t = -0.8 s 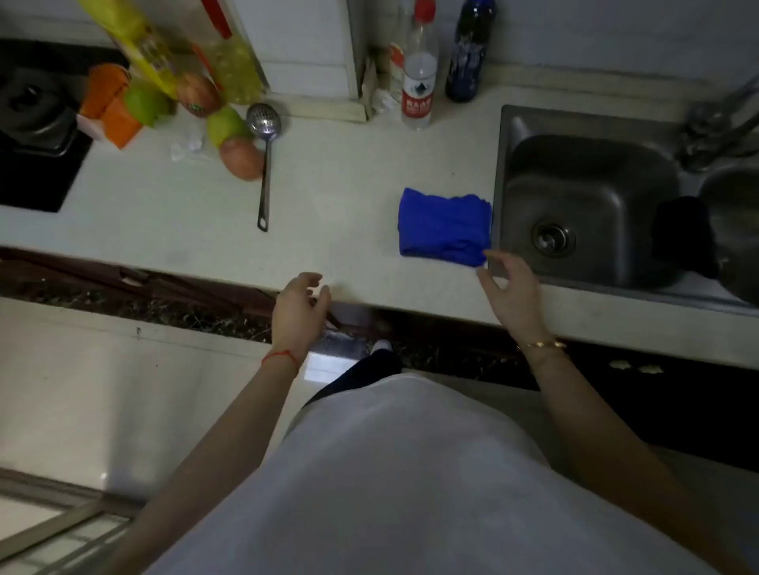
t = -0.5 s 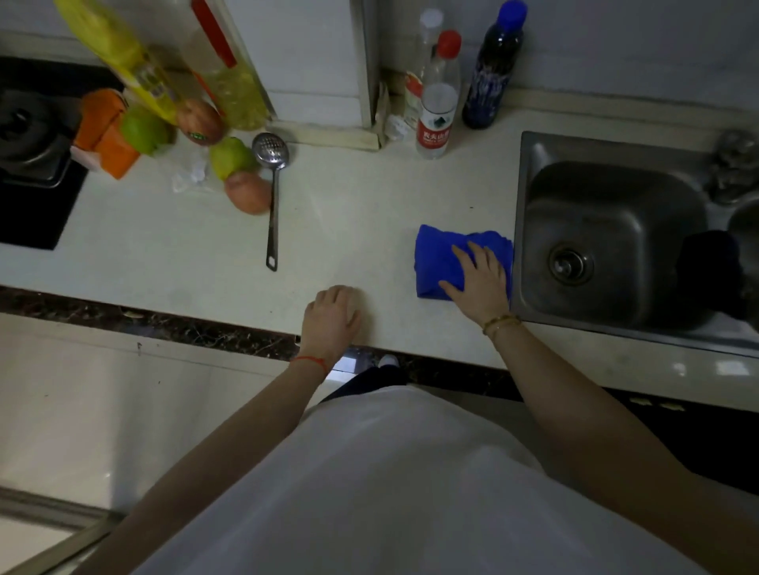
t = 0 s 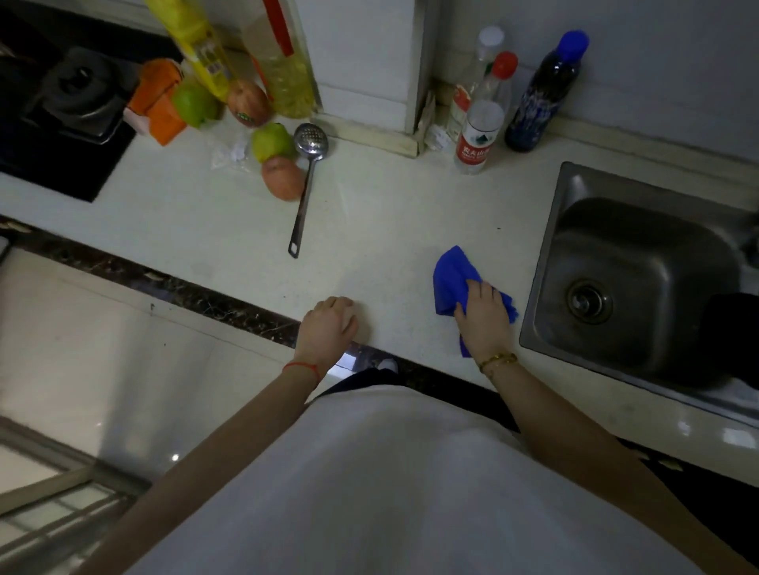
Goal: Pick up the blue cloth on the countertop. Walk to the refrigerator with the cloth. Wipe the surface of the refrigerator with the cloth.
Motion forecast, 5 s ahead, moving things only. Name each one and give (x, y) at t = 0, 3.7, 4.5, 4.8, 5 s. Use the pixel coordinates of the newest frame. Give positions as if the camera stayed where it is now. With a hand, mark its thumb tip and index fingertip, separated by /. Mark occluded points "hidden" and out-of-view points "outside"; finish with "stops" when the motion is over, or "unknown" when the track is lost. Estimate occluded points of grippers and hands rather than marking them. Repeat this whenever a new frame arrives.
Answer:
blue cloth: (467, 293) outside hidden hidden hidden
left hand: (352, 317)/(349, 303) outside unknown
right hand: (460, 303)/(470, 286) outside unknown

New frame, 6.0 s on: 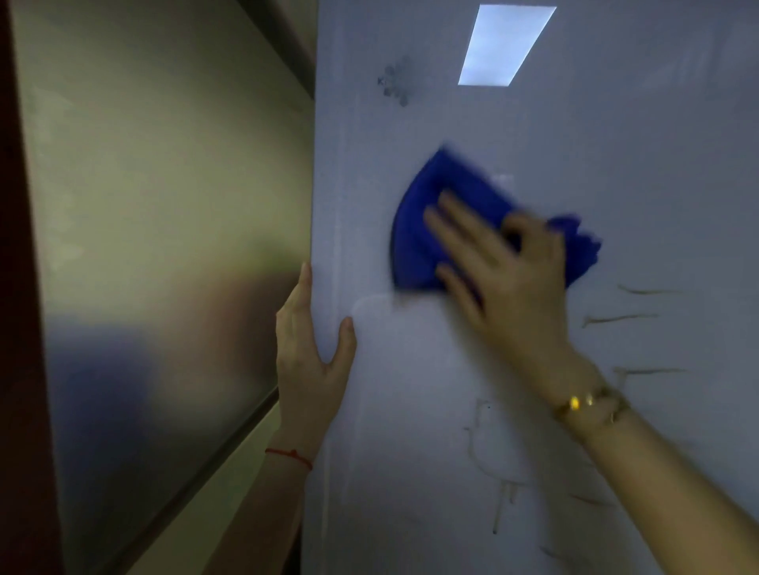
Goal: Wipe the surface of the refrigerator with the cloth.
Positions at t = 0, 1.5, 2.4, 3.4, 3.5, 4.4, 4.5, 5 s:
blue cloth: (474, 231) (453, 488) (496, 391) (600, 453) (664, 361) (676, 439) (733, 362) (682, 319)
left hand: (347, 317)/(301, 268) (345, 354)/(299, 308) (375, 333)/(333, 286) (416, 331)/(386, 284) (414, 341)/(385, 295) (403, 372)/(375, 328) stops
right hand: (448, 258)/(445, 209) (457, 497)/(414, 483) (478, 405)/(464, 373) (596, 468)/(567, 436) (643, 372)/(645, 332) (658, 446)/(664, 409) (712, 361)/(734, 324) (652, 330)/(666, 287)

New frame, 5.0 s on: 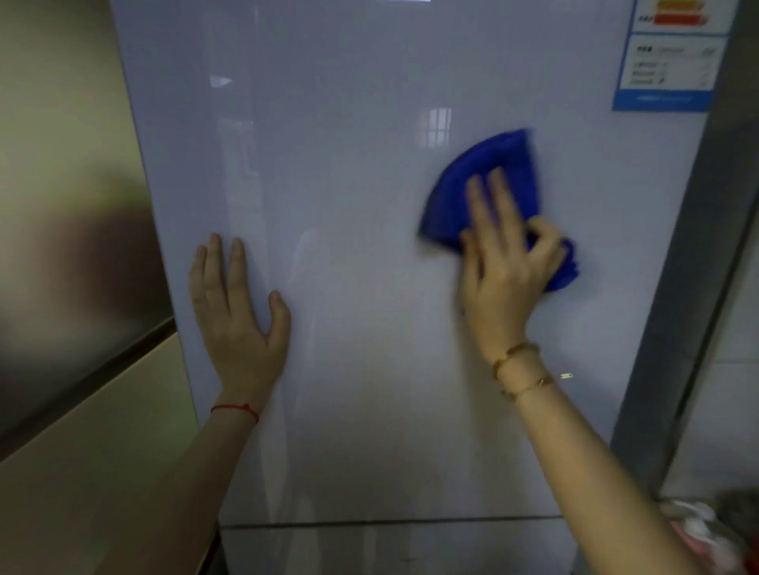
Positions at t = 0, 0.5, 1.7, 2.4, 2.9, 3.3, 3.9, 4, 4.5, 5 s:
blue cloth: (496, 211) (407, 260) (463, 385) (423, 159) (382, 438) outside outside outside outside outside
left hand: (267, 288)/(228, 247) (267, 287)/(228, 244) (267, 286)/(229, 245) (269, 285)/(230, 243) (261, 483)/(240, 450) outside/(242, 570) outside stops
right hand: (475, 224)/(483, 183) (398, 279)/(381, 242) (459, 395)/(447, 372) (403, 169)/(405, 123) (374, 449)/(368, 418) outside outside outside outside/(392, 564) outside/(351, 572)

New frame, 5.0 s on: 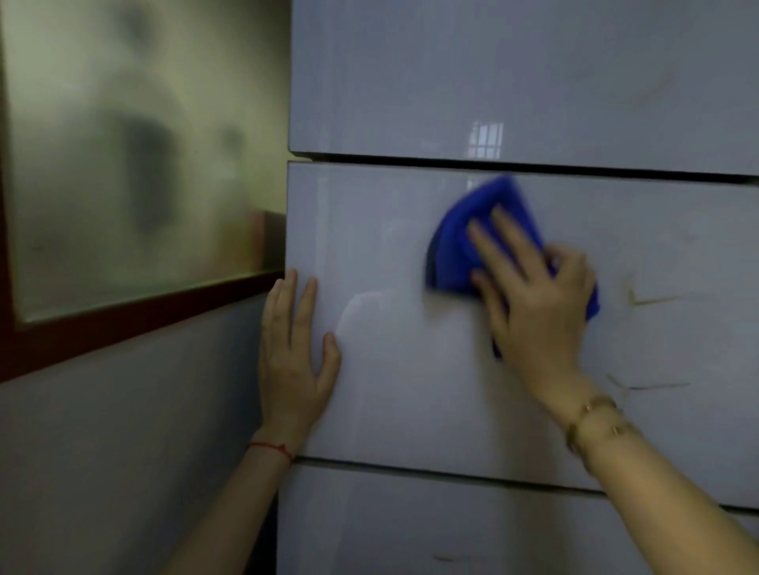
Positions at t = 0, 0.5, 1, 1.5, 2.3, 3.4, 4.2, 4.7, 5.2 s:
blue cloth: (500, 255) (504, 254) (547, 286) (690, 316) (542, 342) (669, 351) (648, 384) (515, 355) (441, 507)
left hand: (324, 327)/(303, 281) (325, 327)/(305, 281) (344, 323)/(321, 276) (369, 315)/(346, 267) (367, 318)/(344, 269) (368, 318)/(345, 269) (367, 318)/(343, 271) (362, 333)/(341, 282) (327, 491)/(309, 443)
right hand: (482, 264)/(483, 221) (485, 263)/(486, 223) (532, 296)/(527, 259) (670, 316)/(688, 277) (522, 355)/(512, 323) (653, 356)/(668, 321) (630, 385)/(643, 348) (512, 363)/(490, 334) (435, 524)/(406, 499)

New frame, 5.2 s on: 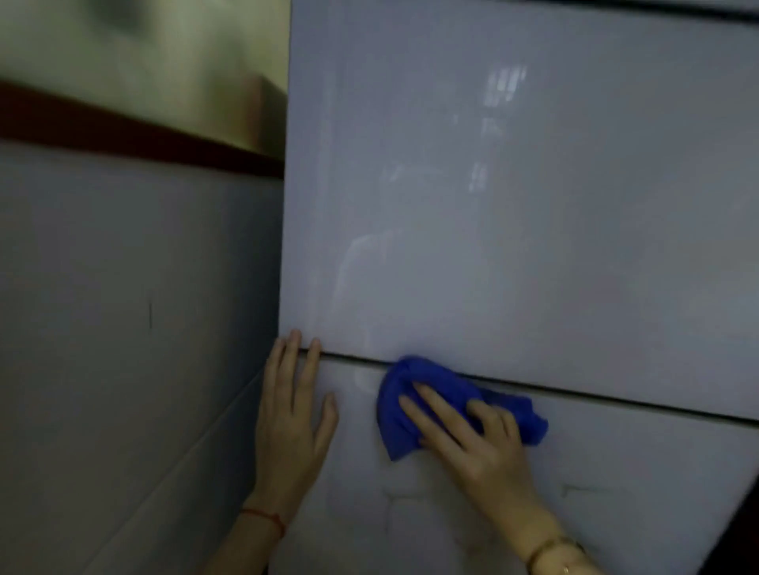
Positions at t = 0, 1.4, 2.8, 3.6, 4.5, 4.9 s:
blue cloth: (446, 407) (449, 495) (485, 440) (444, 503) (451, 544) (454, 533)
left hand: (328, 385)/(309, 335) (328, 470)/(298, 432) (329, 470)/(300, 431) (329, 469)/(302, 429) (328, 471)/(298, 432) (329, 471)/(297, 433)
right hand: (437, 423)/(410, 395) (446, 504)/(424, 490) (464, 445)/(466, 424) (451, 507)/(412, 495) (462, 544)/(420, 529) (461, 543)/(425, 525)

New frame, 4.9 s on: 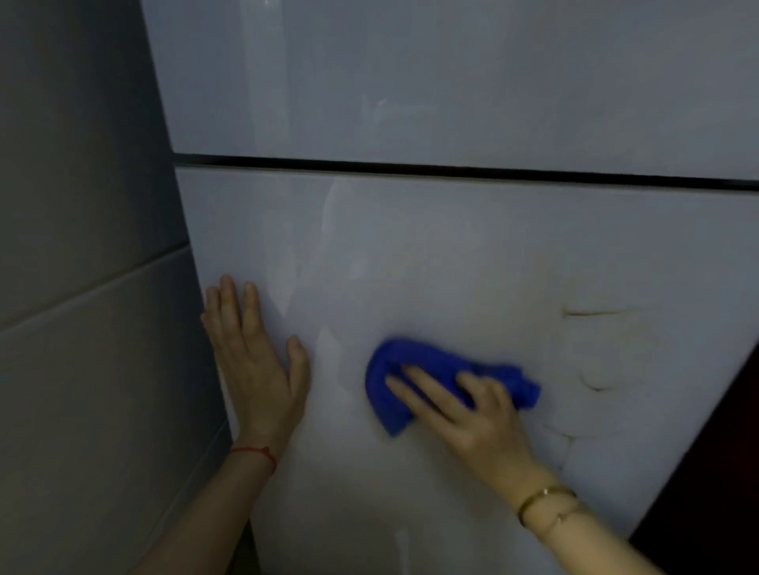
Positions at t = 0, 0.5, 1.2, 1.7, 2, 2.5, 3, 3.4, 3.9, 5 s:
blue cloth: (439, 381) (501, 400) (639, 299) (641, 304) (607, 392) (643, 414) (566, 355) (485, 381) (500, 355) (622, 309)
left hand: (286, 330)/(237, 284) (290, 327)/(246, 283) (293, 328)/(249, 284) (312, 333)/(285, 285) (358, 323)/(345, 278) (358, 326)/(343, 279) (361, 327)/(344, 278) (360, 323)/(345, 275) (359, 324)/(344, 276) (360, 330)/(347, 279)
right hand: (448, 391)/(402, 374) (495, 413)/(478, 383) (624, 300)/(647, 262) (622, 301)/(659, 262) (589, 395)/(610, 360) (622, 414)/(653, 384) (536, 365)/(555, 332) (490, 391)/(444, 380) (499, 375)/(472, 352) (589, 313)/(616, 276)

